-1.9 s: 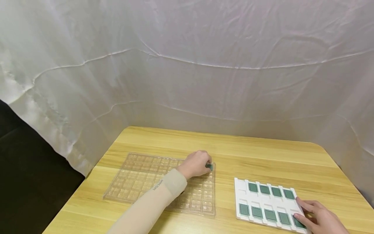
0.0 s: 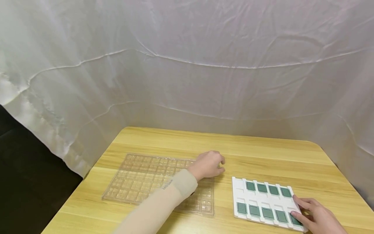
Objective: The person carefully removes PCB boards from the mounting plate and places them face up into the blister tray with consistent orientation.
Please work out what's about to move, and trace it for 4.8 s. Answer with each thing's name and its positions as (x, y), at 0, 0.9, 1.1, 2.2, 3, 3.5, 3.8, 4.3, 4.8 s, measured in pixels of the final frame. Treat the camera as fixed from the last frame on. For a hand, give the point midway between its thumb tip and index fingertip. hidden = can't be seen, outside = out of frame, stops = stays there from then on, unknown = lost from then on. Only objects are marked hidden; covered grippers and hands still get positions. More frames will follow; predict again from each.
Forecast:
left hand: (225, 167) (247, 179) (252, 182) (251, 187) (250, 188) (251, 189) (251, 188) (250, 188) (246, 183)

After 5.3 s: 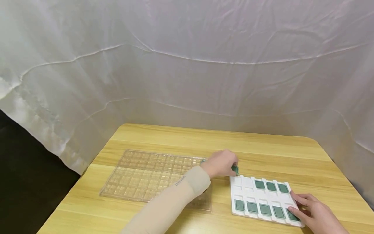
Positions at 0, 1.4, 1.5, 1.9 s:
green square PCB board: (235, 170) (213, 159) (212, 157) hidden
left hand: (235, 172) (215, 162) (214, 161) unknown

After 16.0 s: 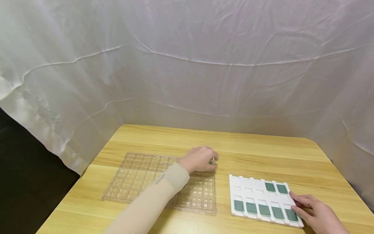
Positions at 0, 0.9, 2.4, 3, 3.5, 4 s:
green square PCB board: (270, 187) (270, 187) (271, 187) (272, 186) (260, 181) (236, 175)
left hand: (218, 164) (258, 183) (270, 189) (271, 189) (258, 184) (236, 178)

